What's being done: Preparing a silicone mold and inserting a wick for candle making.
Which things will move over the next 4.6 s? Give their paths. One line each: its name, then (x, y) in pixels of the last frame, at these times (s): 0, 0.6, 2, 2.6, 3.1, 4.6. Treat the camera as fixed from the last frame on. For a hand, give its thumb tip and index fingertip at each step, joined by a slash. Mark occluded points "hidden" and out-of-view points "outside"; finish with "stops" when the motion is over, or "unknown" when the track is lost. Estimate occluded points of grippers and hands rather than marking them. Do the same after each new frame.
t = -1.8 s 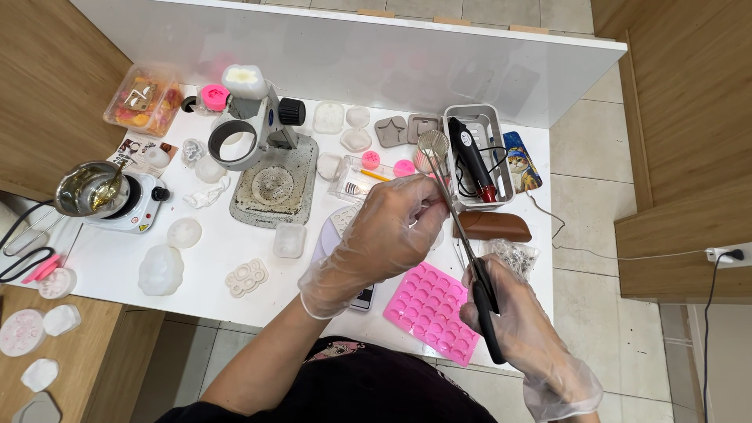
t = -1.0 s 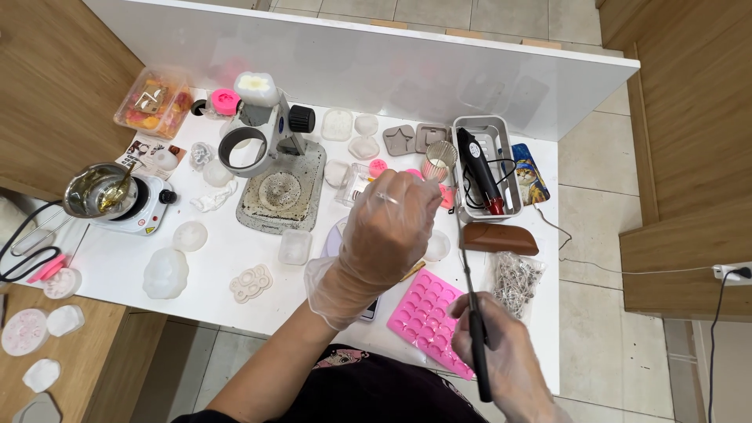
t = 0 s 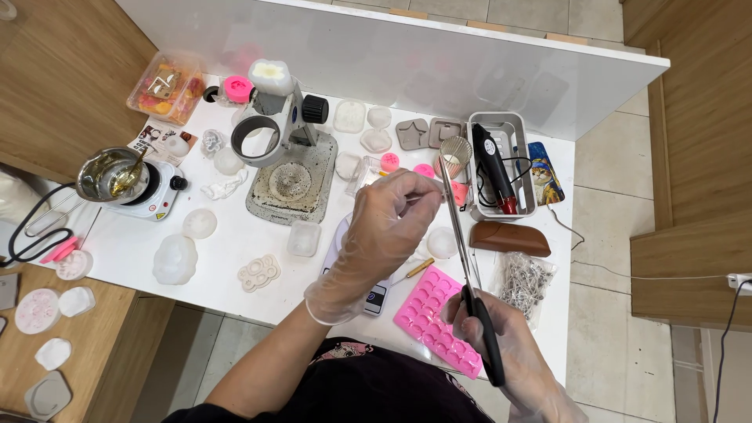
black-handled scissors: (465, 270) (455, 251) (451, 242) (479, 280) (457, 271) (452, 247)
white candle wick with metal tab: (414, 195) (390, 187) hidden (422, 190) hidden hidden
left hand: (437, 201)/(445, 203) (432, 196)/(434, 195) (429, 199)/(433, 199) (419, 189)/(424, 189) (432, 210)/(438, 213) (432, 217)/(444, 217)
right hand: (467, 322)/(453, 329) (444, 301)/(445, 301) (432, 287)/(450, 293) (460, 331)/(469, 334) (440, 325)/(445, 311) (430, 296)/(458, 290)

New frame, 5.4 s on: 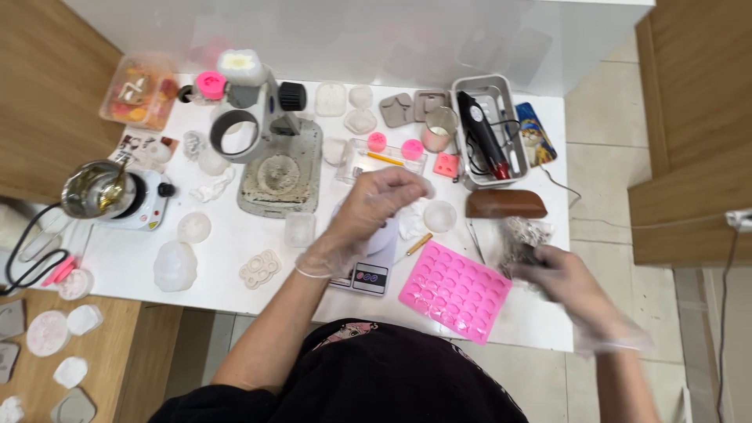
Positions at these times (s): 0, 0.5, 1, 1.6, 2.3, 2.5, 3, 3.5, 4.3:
black-handled scissors: (517, 249) (475, 260) (469, 264) (496, 250) (474, 227) (486, 212) (486, 221) (703, 336) (534, 230)
white candle wick with metal tab: hidden hidden hidden (459, 172) (439, 160) (433, 158) (421, 151) hidden hidden
left hand: (423, 196)/(428, 190) (415, 178)/(426, 208) (441, 217)/(448, 216) (446, 184)/(451, 180) (443, 159)/(436, 183) (448, 166)/(453, 163) (436, 157)/(443, 163) (564, 217)/(556, 208) (485, 185)/(484, 195)
right hand: (517, 272)/(524, 278) (464, 286)/(485, 290) (459, 296)/(486, 295) (467, 326)/(495, 293) (444, 288)/(476, 274) (445, 271)/(499, 249) (471, 273)/(543, 248) (638, 352)/(674, 390) (518, 293)/(513, 255)

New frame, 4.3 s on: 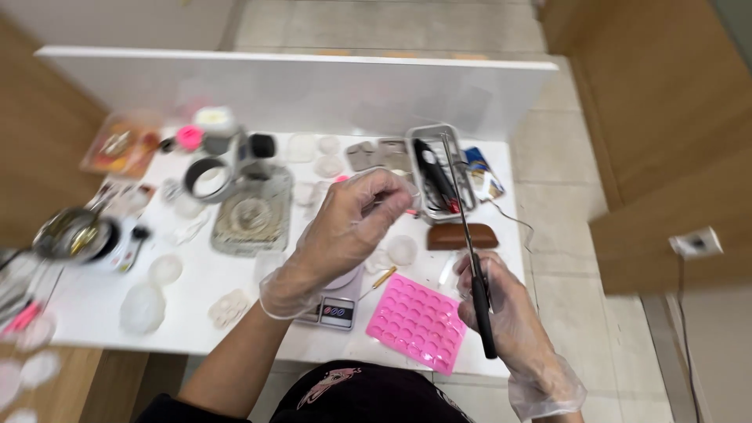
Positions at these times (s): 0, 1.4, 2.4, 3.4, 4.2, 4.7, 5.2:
black-handled scissors: (470, 247) (231, 271) (314, 235) (372, 178) (371, 175) (443, 286) (428, 294)
white candle wick with metal tab: hidden (179, 237) hidden (327, 117) hidden hidden (300, 291)
left hand: (408, 201)/(412, 211) (183, 246)/(196, 246) (240, 214)/(264, 207) (319, 123)/(336, 148) (308, 144)/(323, 163) (287, 240)/(297, 237) (303, 277)/(303, 276)
right hand: (456, 303)/(455, 271) (262, 304)/(273, 306) (332, 306)/(355, 266) (392, 247)/(395, 242) (408, 215)/(404, 246) (450, 306)/(455, 314) (423, 321)/(447, 325)

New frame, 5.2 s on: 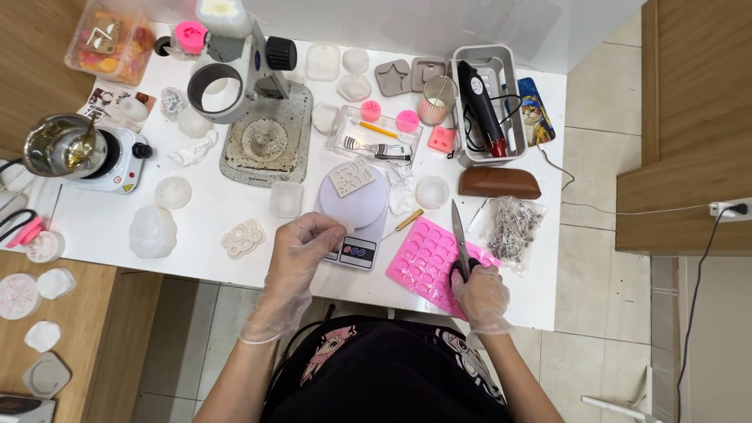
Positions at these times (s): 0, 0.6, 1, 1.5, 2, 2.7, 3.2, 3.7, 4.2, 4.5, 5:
white candle wick with metal tab: (341, 247) (392, 245) (424, 244) (461, 243) (438, 258) (407, 247) (422, 157) (522, 138) (546, 113) (507, 99) (528, 84)
wooden-handled awl: (407, 221) (407, 221) (402, 238) hidden hidden (422, 241) (482, 182) (695, 173) (716, 125) (648, 110) (720, 90)
translucent square silicone mold: (286, 199) (286, 199) (286, 199) (286, 199) (286, 199) (293, 210) (389, 150) (495, 167) (509, 164) (495, 148) (503, 152)
left hand: (344, 232)/(344, 230) (330, 248)/(345, 261) (347, 277)/(350, 278) (471, 223)/(467, 223) (444, 229)/(441, 234) (288, 199)/(290, 207) (362, 99)/(379, 108) (460, 91)/(468, 134) (463, 88)/(481, 109) (469, 99)/(477, 95) (476, 68)/(495, 98)
right hand: (453, 275)/(476, 280) (412, 230)/(415, 228) (396, 228)/(399, 231) (455, 241)/(451, 229) (444, 253)/(443, 250) (412, 240)/(410, 239) (431, 167)/(430, 158) (536, 150)/(541, 144) (566, 122)/(567, 126) (525, 114)/(517, 108) (544, 91)/(545, 78)

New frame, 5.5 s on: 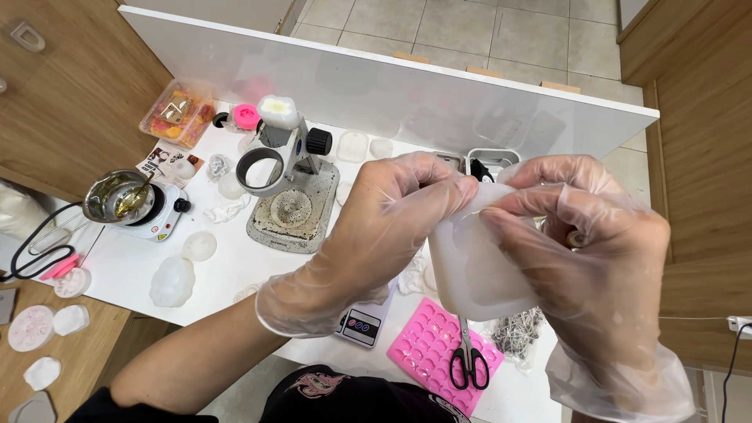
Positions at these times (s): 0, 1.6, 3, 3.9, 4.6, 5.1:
white candle wick with metal tab: (472, 213) (497, 196) (494, 221) (493, 216) (485, 211) (472, 203)
wooden-handled awl: (576, 239) (712, 312) (552, 282) (536, 280) (470, 296) (447, 289)
translucent square silicone mold: (484, 251) (456, 223) (456, 248) (452, 242) (442, 232) (428, 223)
left hand: (464, 187)/(471, 209) (437, 192)/(442, 185) (439, 212)/(443, 214) (435, 212)/(444, 205) (427, 203)/(425, 195) (413, 197)/(411, 189)
right hand: (487, 222)/(500, 210) (711, 211)/(716, 251) (484, 255)/(525, 273) (484, 247)/(498, 250) (439, 242)/(447, 253) (420, 230)/(430, 244)

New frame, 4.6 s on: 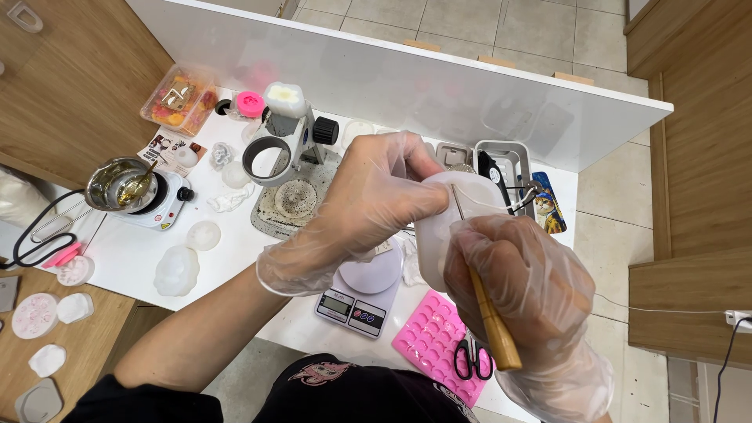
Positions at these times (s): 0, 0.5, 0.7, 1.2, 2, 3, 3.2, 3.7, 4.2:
white candle wick with metal tab: (499, 208) (486, 199) (479, 196) (461, 192) (469, 203) (479, 208) (476, 209) (476, 209) (470, 198)
wooden-handled awl: (484, 294) (460, 286) (454, 285) (437, 284) (459, 290) (490, 300) (489, 300) (487, 297) (464, 287)
translucent square silicone mold: (458, 229) (445, 220) (439, 214) (424, 212) (427, 217) (437, 228) (435, 228) (435, 228) (433, 218)
left hand: (440, 199)/(437, 191) (425, 192)/(423, 184) (421, 186)/(418, 177) (407, 180)/(398, 175) (409, 184)/(407, 177) (413, 197)/(416, 182) (414, 198)/(416, 183) (416, 197)/(415, 184) (417, 189)/(410, 180)
right hand: (452, 238)/(462, 250) (432, 226)/(444, 241) (428, 226)/(436, 237) (412, 215)/(419, 235) (428, 233)/(439, 254) (445, 242)/(464, 270) (445, 244)/(463, 272) (444, 234)/(459, 266) (432, 217)/(447, 249)

